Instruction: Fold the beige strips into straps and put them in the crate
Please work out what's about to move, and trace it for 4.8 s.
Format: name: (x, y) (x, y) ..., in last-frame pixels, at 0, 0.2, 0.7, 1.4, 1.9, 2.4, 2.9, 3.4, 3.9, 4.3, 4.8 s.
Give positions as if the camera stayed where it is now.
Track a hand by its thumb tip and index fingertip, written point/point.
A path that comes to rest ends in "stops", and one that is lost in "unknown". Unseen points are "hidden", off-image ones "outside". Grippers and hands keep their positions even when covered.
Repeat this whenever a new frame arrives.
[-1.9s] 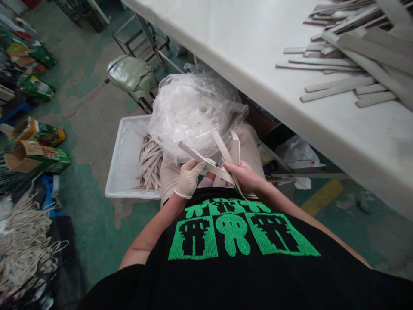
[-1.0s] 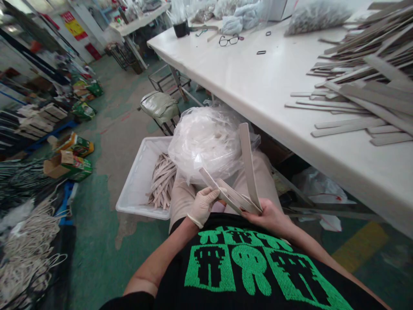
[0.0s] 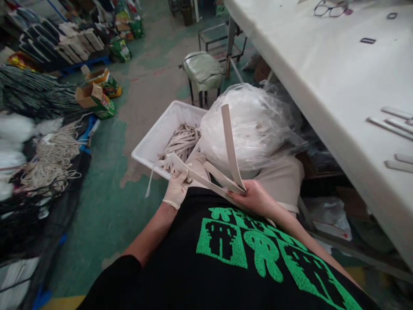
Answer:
bunch of beige strips: (237, 183) (227, 177) (234, 176) (242, 177) (252, 175) (256, 177) (291, 180) (281, 151) (302, 152) (287, 158) (302, 151)
single beige strip: (205, 182) (205, 177) (210, 175) (217, 177) (223, 173) (225, 173) (212, 178) (221, 200) (230, 200) (249, 171) (213, 189)
left hand: (190, 170)/(188, 167) (206, 176)/(205, 173) (208, 172)/(207, 168) (226, 179)/(225, 173) (233, 179)/(233, 175) (234, 182)/(234, 181) (182, 149)/(187, 144) (231, 172)/(234, 171) (240, 184)/(241, 186) (260, 173)/(257, 174) (215, 181)/(223, 193)
right hand: (227, 193)/(235, 199) (221, 186)/(226, 191) (225, 189)/(229, 192) (232, 188)/(234, 193) (236, 179)/(236, 183) (238, 185)/(234, 183) (274, 195)/(266, 192) (263, 155)/(252, 148) (279, 152)/(268, 149) (265, 159)/(259, 160) (276, 151)/(273, 152)

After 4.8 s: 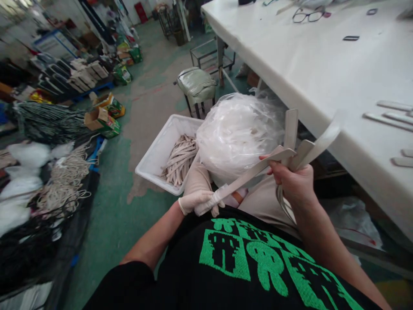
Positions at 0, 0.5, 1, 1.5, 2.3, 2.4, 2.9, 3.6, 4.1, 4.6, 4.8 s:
bunch of beige strips: (294, 158) (272, 168) (284, 185) (282, 171) (272, 173) (268, 174) (262, 173) (286, 168) (279, 170) (258, 173) (250, 173)
single beige strip: (210, 203) (143, 167) (158, 130) hidden hidden hidden hidden hidden hidden hidden hidden
clear plastic sleeve: hidden hidden hidden hidden hidden hidden hidden hidden (231, 137) (232, 172) (229, 177)
left hand: (212, 195)/(222, 205) (142, 161)/(137, 148) (165, 135)/(157, 119) (266, 194)/(261, 194) (259, 180)/(255, 178) (257, 175)/(251, 175) (255, 167)/(250, 173) (227, 139)/(225, 140) (232, 135)/(230, 139) (232, 179)/(231, 180) (228, 182)/(225, 183)
right hand: (268, 160)/(266, 160) (251, 168)/(249, 169) (262, 183)/(260, 186) (276, 163)/(262, 169) (270, 167)/(255, 168) (266, 169)/(253, 171) (257, 173)/(253, 186) (281, 168)/(272, 175) (274, 169)/(267, 175) (250, 174)/(238, 178) (239, 175)/(233, 179)

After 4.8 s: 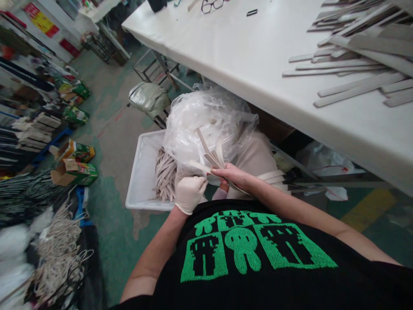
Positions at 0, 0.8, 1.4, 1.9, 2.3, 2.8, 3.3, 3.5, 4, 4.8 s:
bunch of beige strips: (219, 164) (220, 160) (267, 174) (270, 181) (253, 165) (245, 162) (227, 170) (229, 167) (235, 159) (288, 179)
clear plastic sleeve: (205, 175) (215, 181) (220, 169) (229, 169) (230, 175) (227, 176) (214, 182) (218, 178) (233, 179) (228, 167)
left hand: (205, 180)/(204, 182) (221, 186)/(221, 187) (217, 163)/(219, 166) (225, 162)/(230, 166) (245, 178)/(243, 178) (243, 193)/(238, 202) (242, 196)/(235, 197) (247, 201)/(232, 207) (244, 190)/(244, 186) (225, 166)/(228, 166)
right hand: (209, 171)/(208, 175) (209, 171)/(212, 171) (250, 179)/(253, 183) (252, 187)/(255, 190) (241, 174)/(242, 175) (234, 169)/(237, 170) (225, 183)/(225, 183) (227, 176)/(228, 177) (225, 169)/(227, 169) (264, 184)/(268, 188)

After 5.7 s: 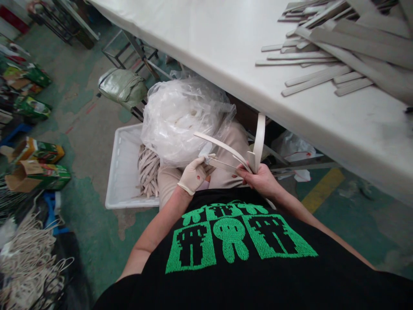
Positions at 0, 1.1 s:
left hand: (204, 157)/(209, 156) (212, 155)/(215, 155)

